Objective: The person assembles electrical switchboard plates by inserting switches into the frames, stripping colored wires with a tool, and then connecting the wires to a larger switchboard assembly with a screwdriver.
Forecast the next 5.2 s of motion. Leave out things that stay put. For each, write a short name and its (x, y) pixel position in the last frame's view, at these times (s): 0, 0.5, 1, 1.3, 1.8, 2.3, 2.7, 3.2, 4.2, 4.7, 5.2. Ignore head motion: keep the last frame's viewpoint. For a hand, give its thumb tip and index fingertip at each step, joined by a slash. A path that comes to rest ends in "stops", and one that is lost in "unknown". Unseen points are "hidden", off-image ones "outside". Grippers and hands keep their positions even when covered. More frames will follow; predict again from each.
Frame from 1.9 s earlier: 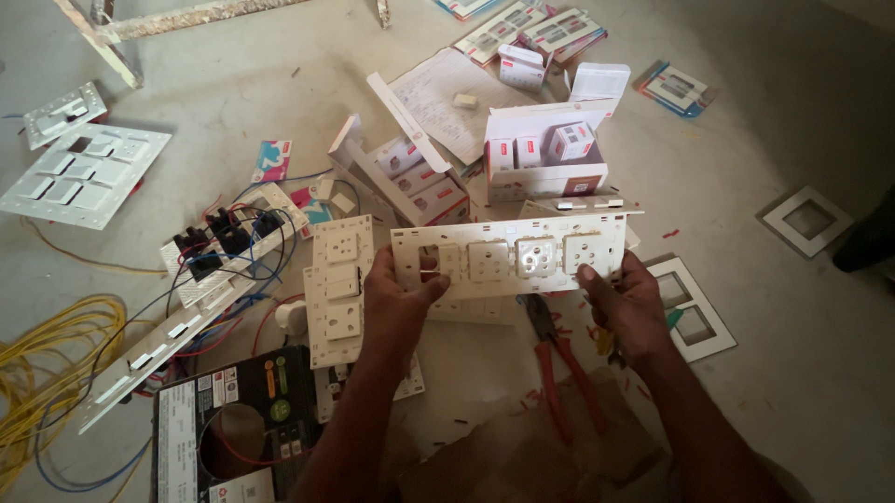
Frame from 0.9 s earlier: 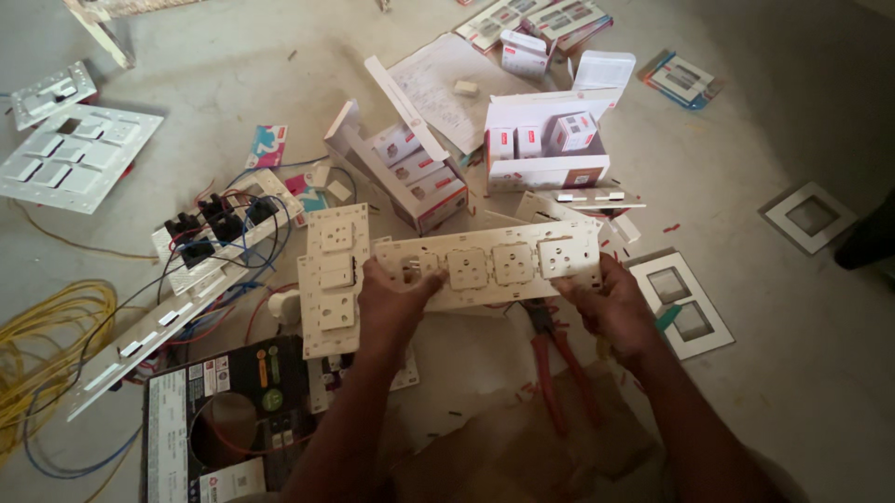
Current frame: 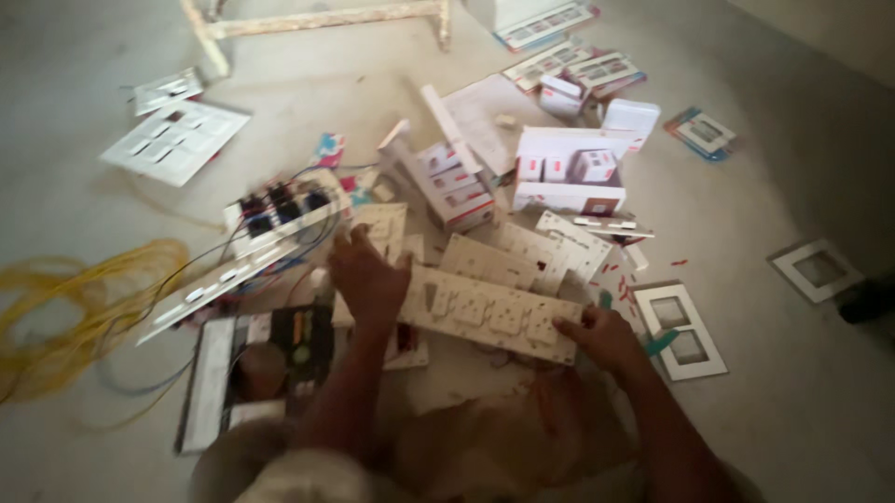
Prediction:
long white four-socket plate: (485, 312) (481, 298) (485, 299) (480, 290) (462, 294) (445, 302) (450, 297) (467, 304) stops
long white plate with switches and one socket: (217, 289) (217, 289) (217, 289) (214, 289) (350, 207) (486, 283) (522, 316) (522, 302) (571, 298) stops
small white switch-and-socket plate: (392, 347) (392, 347) (392, 347) (392, 347) (392, 347) (392, 347) (392, 347) (380, 348) (418, 337) (447, 312) (463, 280)
thin yellow screwdriver: hidden hidden hidden hidden hidden hidden (530, 413) (513, 398) hidden hidden hidden
left hand: (408, 254)/(362, 230) (400, 294)/(357, 276) (269, 264)/(242, 235) (255, 277)/(236, 269) (336, 214)/(344, 203) (411, 301)/(417, 272) (414, 339)/(416, 283) (431, 322)/(387, 324) (408, 356)/(433, 324) (430, 292)/(428, 307) (450, 297)/(442, 279)
right hand: (556, 323)/(578, 332) (547, 335)/(569, 321) (545, 335)/(571, 332) (540, 315)/(563, 302) (525, 304)/(556, 285) (507, 319)/(500, 322) (491, 339)/(488, 349) (490, 318)/(485, 340) (473, 331)/(471, 322) (499, 304)/(497, 307) (491, 306)/(489, 297)

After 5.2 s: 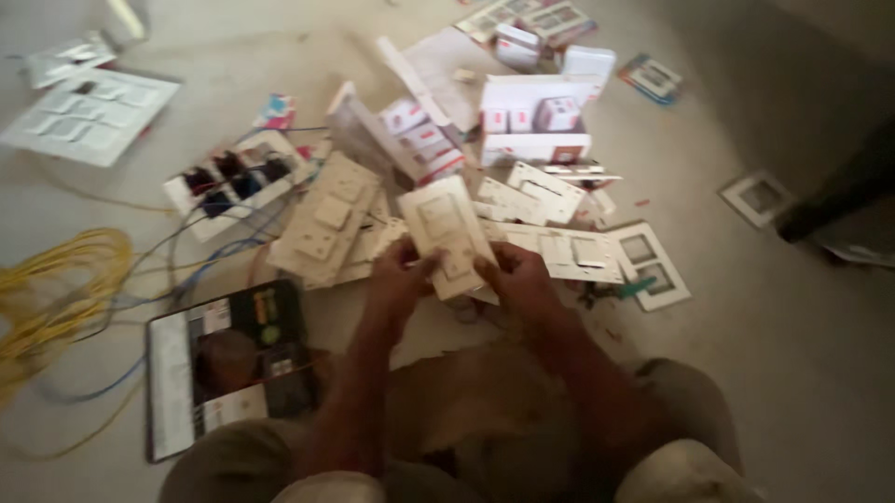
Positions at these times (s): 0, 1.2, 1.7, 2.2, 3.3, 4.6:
white plate with two sockets and central switches: (327, 217) (327, 217) (327, 217) (327, 217) (334, 198) (433, 220)
small white switch-and-socket plate: (447, 236) (485, 200) (485, 200) (485, 200) (480, 203) (491, 187)
square white two-row switch plate: (345, 243) (345, 243) (345, 243) (345, 243) (328, 233) (341, 229)
left hand: (436, 255)/(424, 239) (449, 260)/(442, 260) (474, 275)/(463, 245) (471, 248)/(469, 250) (383, 223)/(335, 190) (379, 247)/(375, 177)
right hand: (479, 259)/(475, 252) (635, 277)/(643, 260) (496, 277)/(520, 210) (530, 262)/(550, 238) (516, 232)/(509, 244) (495, 232)/(494, 250)

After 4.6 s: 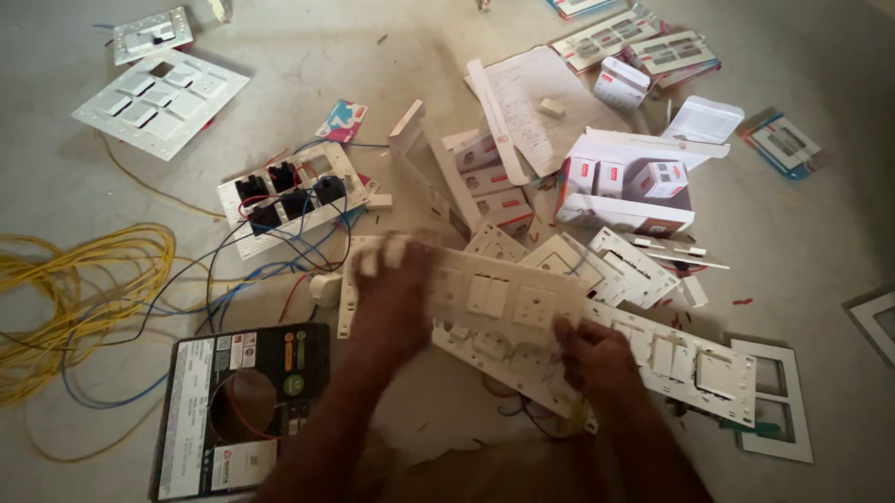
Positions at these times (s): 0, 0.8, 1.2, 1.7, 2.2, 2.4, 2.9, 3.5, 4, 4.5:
long white four-socket plate: (509, 363) (509, 363) (509, 363) (509, 363) (509, 363) (509, 363) (504, 363) (530, 373) (520, 372) (518, 376)
white plate with two sockets and central switches: (489, 296) (505, 303) (505, 304) (507, 281) stops
left hand: (424, 316)/(434, 242) (443, 303)/(417, 278) (445, 297)/(429, 271) (455, 315)/(425, 276) (464, 336)/(434, 266) (463, 352)/(444, 285) (461, 371)/(460, 331) (476, 384)/(473, 331) (553, 437)/(530, 357) (555, 430)/(535, 365)
right hand: (559, 322)/(552, 339) (568, 313)/(565, 333) (553, 326)/(561, 339) (563, 319)/(561, 326) (552, 319)/(556, 344) (545, 336)/(552, 354) (550, 401)/(562, 388) (633, 377)/(620, 381) (651, 400)/(616, 367) (621, 428)/(622, 399)

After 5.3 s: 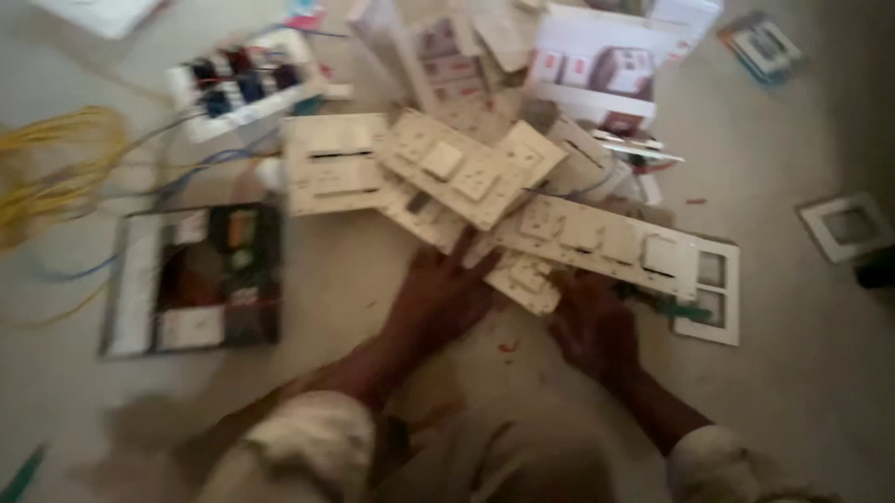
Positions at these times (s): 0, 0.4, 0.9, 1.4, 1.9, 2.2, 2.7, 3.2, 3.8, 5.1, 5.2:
long white four-socket plate: (468, 251) (466, 256) (460, 265) (464, 274) (474, 240) (468, 248) (476, 236) (471, 240) (474, 243) stops
left hand: (488, 296)/(496, 249) (455, 314)/(480, 276) (447, 307)/(468, 282) (442, 318)/(468, 296) (449, 298)/(479, 259) stops
right hand: (551, 317)/(556, 273) (558, 340)/(565, 311) (545, 340)/(549, 299) (557, 347)/(551, 320) (565, 318)/(562, 306) (586, 312)/(596, 314) (586, 307)/(597, 312) (591, 312)/(609, 312) stops

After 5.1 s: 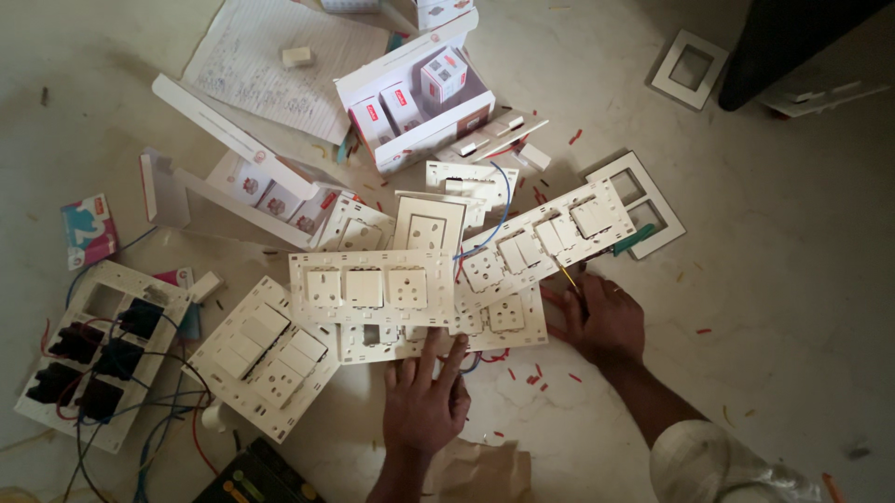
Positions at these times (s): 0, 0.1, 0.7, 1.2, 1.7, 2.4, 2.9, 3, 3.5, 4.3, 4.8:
long white four-socket plate: (443, 326) (445, 324) (441, 327) (443, 338) (449, 342) (428, 358) (413, 350) (410, 358) (440, 361) stops
white plate with two sockets and central switches: (371, 288) (371, 288) (371, 288) (371, 288) (371, 288) (371, 288) (371, 288) (371, 288) (371, 288) (358, 309) (348, 317)
thin yellow screwdriver: (569, 279) (569, 278) (559, 297) (557, 307) (562, 310) hidden hidden hidden (449, 332) (431, 297) (438, 317)
left hand: (456, 386)/(459, 336) (456, 386)/(459, 336) (460, 387)/(462, 341) (459, 391)/(462, 351) (462, 400)/(462, 361) (448, 395)/(451, 353) (452, 359)/(454, 335) (459, 364)/(465, 338) outside/(490, 473) (420, 330)/(394, 258) (410, 362)/(394, 272)
right hand: (570, 296)/(580, 286) (569, 296)/(580, 285) (561, 310)/(575, 300) (557, 310)/(569, 304) (553, 310)/(561, 308) (551, 327)/(548, 316) (526, 328)/(519, 315) (508, 328)/(499, 313) (461, 335)/(471, 309) (434, 318)/(432, 284) (452, 325)/(447, 299)

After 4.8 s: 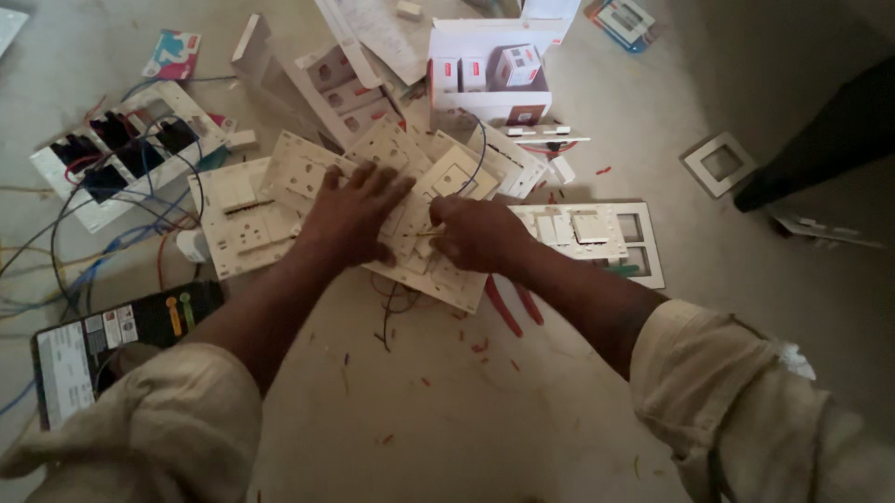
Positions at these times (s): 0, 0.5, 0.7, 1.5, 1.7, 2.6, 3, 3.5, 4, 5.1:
white plate with two sockets and central switches: (352, 198) (356, 198) (357, 197) (357, 196) (358, 199) (355, 198) (354, 198) (351, 198) (355, 194) (381, 208)
thin yellow screwdriver: (428, 233) (434, 241) (430, 238) (430, 236) (430, 235) (431, 235) (432, 236) (429, 234) (451, 187) hidden
left hand: (384, 266)/(409, 178) (386, 266)/(411, 180) (386, 265)/(410, 179) (384, 266)/(411, 178) (385, 268)/(411, 179) (387, 267)/(411, 177) (386, 269)/(411, 178) (386, 268)/(411, 179) (358, 238)/(370, 147) (416, 244)/(399, 202)
right hand: (437, 245)/(442, 223) (440, 252)/(445, 225) (437, 250)/(444, 223) (435, 249)/(445, 223) (435, 250)/(445, 223) (436, 249)/(445, 224) (436, 250)/(446, 223) (434, 249)/(444, 223) (445, 222)/(462, 189) (424, 222)/(418, 186)

